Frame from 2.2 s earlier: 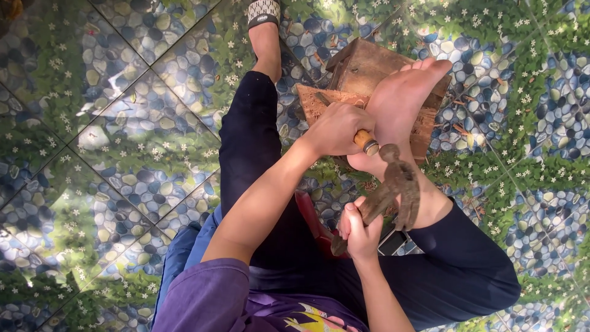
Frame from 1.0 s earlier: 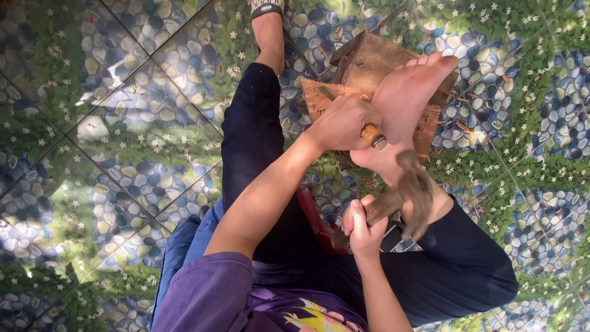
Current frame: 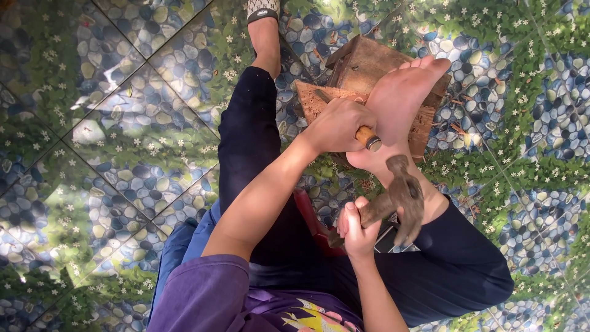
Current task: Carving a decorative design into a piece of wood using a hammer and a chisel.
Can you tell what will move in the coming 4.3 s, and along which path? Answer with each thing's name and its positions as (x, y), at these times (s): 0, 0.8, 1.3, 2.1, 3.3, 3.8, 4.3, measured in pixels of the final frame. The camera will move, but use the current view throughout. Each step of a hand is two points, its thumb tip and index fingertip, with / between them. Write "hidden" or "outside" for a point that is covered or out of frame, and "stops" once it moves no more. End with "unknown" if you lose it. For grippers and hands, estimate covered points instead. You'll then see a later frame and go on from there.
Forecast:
claw hammer with wooden handle: (387, 204) (406, 208) (406, 216) (362, 198) (360, 198) (379, 206) (383, 222)
chisel with orange wooden handle: (351, 124) (279, 73) (341, 126) (336, 127) (336, 124) (337, 117) (333, 110)
left hand: (368, 136)/(356, 135) (294, 49)/(279, 76) (362, 132)/(351, 142) (353, 142)/(345, 143) (345, 134)/(350, 142) (346, 130)/(350, 136) (339, 121)/(346, 127)
right hand: (349, 201)/(348, 224) (363, 208)/(366, 229) (361, 214)/(362, 230) (339, 195)/(342, 221) (341, 198)/(342, 193) (345, 204)/(344, 224) (343, 205)/(342, 231)

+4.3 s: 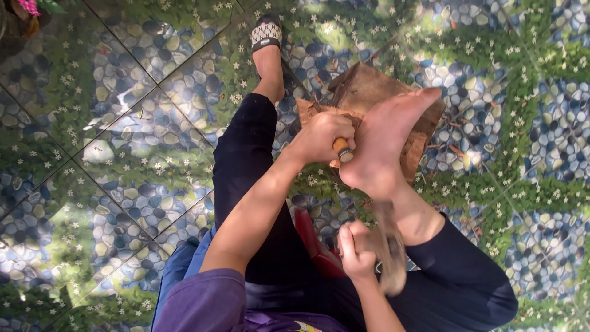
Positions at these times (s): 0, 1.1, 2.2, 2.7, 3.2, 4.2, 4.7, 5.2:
claw hammer with wooden handle: (383, 243) (368, 211) (355, 202) (394, 233) (358, 213) (386, 233) (412, 255) (362, 228)
left hand: (339, 145)/(346, 151) (356, 149)/(345, 148) (340, 131)/(336, 136) (353, 150)/(344, 154) (347, 149)/(340, 150) (353, 156)/(344, 159) (354, 153)/(339, 158) (349, 153)/(336, 155)
right hand: (344, 227)/(343, 253) (341, 216)/(340, 242) (330, 212)/(334, 242) (353, 229)/(352, 249) (338, 217)/(346, 238) (344, 230)/(343, 255) (376, 235)/(371, 248) (334, 219)/(337, 244)

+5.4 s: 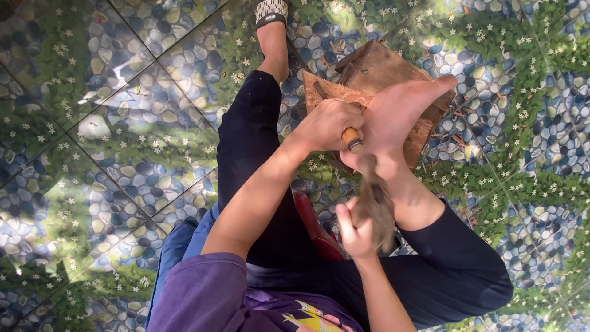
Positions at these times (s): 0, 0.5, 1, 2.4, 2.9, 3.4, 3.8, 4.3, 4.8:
claw hammer with wooden handle: (372, 205) (358, 201) (374, 194) (372, 191) (376, 206) (360, 160) (358, 189) (361, 186) (377, 178)
chisel with orange wooden handle: (339, 121) (342, 117) (342, 114) (342, 109) (341, 102) (341, 91) (342, 97) (342, 103) (348, 98)
left hand: (359, 134)/(345, 137) (359, 130)/(350, 130) (359, 128)/(350, 129) (361, 121)/(351, 122) (362, 121)/(350, 118) (362, 106)/(348, 110) (359, 107)/(350, 114) (362, 117)/(350, 116) (363, 110)/(358, 112)
right hand: (344, 201)/(344, 224) (328, 195)/(327, 218) (338, 196)/(337, 213) (340, 190)/(341, 212) (344, 190)/(344, 212) (335, 175)/(334, 205) (334, 187)/(345, 206) (338, 179)/(338, 201) (336, 178)/(336, 204)

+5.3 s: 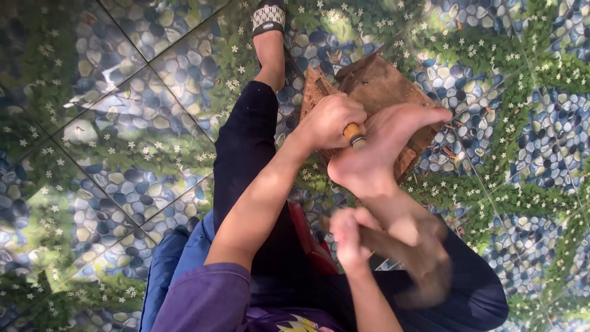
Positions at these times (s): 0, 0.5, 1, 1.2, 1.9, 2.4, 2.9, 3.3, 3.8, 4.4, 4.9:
claw hammer with wooden handle: (396, 251) (392, 245) (362, 197) (368, 208) (426, 244) outside outside outside (498, 285) (483, 266) (470, 278)
chisel with orange wooden handle: (342, 117) (338, 112) (339, 117) (340, 115) (304, 103) (293, 73) (333, 95) (333, 86) (387, 132) (387, 132) (381, 131)
carved reddish wood panel: (357, 127) (357, 127) (357, 127) (357, 127) (357, 127) (358, 129) (384, 143) (386, 137) (395, 137) stops
left hand: (362, 128)/(351, 129) (357, 121)/(343, 128) (358, 121)/(345, 127) (360, 121)/(347, 126) (329, 101)/(328, 110) (320, 70)/(309, 69) (365, 93)/(343, 92) (361, 81)/(348, 78) (425, 139)/(392, 138) (398, 146)/(397, 149) (391, 144)/(382, 145)
right hand: (349, 215)/(346, 233) (340, 222)/(344, 236) (324, 206)/(333, 227) (336, 205)/(338, 230) (380, 234)/(381, 251) (421, 296)/(413, 313) outside outside (449, 263)/(439, 280) (431, 246)/(423, 265) (423, 256)/(417, 271)

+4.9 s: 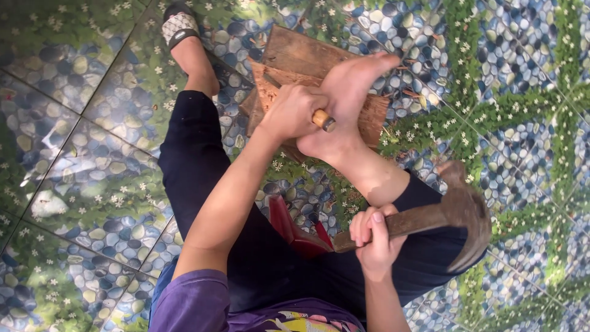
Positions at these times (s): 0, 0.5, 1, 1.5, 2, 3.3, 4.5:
claw hammer with wooden handle: (420, 219) (315, 169) (343, 185) (336, 172) (407, 232) (360, 197) (379, 208)
chisel with orange wooden handle: (303, 104) (289, 96) (292, 97) (299, 96) (299, 96) (292, 97) (288, 87)
left hand: (319, 113)/(310, 118) (311, 113)/(309, 111) (313, 111)/(311, 106) (319, 108)/(311, 108) (320, 106)/(312, 107) (310, 103)/(306, 106) (298, 101)/(302, 102)
right hand: (373, 213)/(373, 229) (292, 186)/(297, 209) (310, 184)/(313, 202) (311, 188)/(311, 208) (342, 201)/(338, 218) (320, 192)/(328, 199) (326, 186)/(323, 207)

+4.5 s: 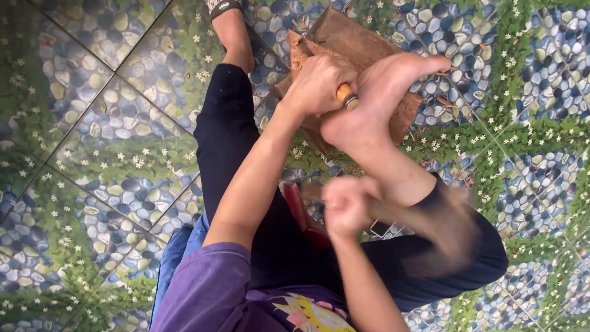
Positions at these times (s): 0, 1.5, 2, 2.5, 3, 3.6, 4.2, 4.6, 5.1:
claw hammer with wooden handle: (406, 215) (446, 153) (442, 155) (447, 166) (445, 164) (441, 164) (424, 222) (353, 187) (342, 187)
chisel with orange wooden handle: (333, 78) (255, 5) (265, 34) (267, 49) (307, 75) (323, 122) (322, 119) (318, 116) (314, 113)
carved reddish wood panel: (352, 90) (352, 90) (350, 95) (353, 110) stops
left hand: (340, 94)/(344, 97) outside/(272, 5) (301, 33)/(284, 32) (293, 62)/(273, 59) (330, 83)/(324, 83) (348, 138)/(335, 137) (343, 134)/(334, 134) (342, 135)/(329, 130) (339, 133)/(326, 129)
right hand: (355, 185)/(348, 205) (400, 149)/(395, 164) (395, 149)/(391, 165) (399, 161)/(397, 178) (399, 159)/(397, 175) (401, 160)/(396, 173) (372, 196)/(366, 210) (321, 194)/(320, 216) (317, 196)/(316, 211)

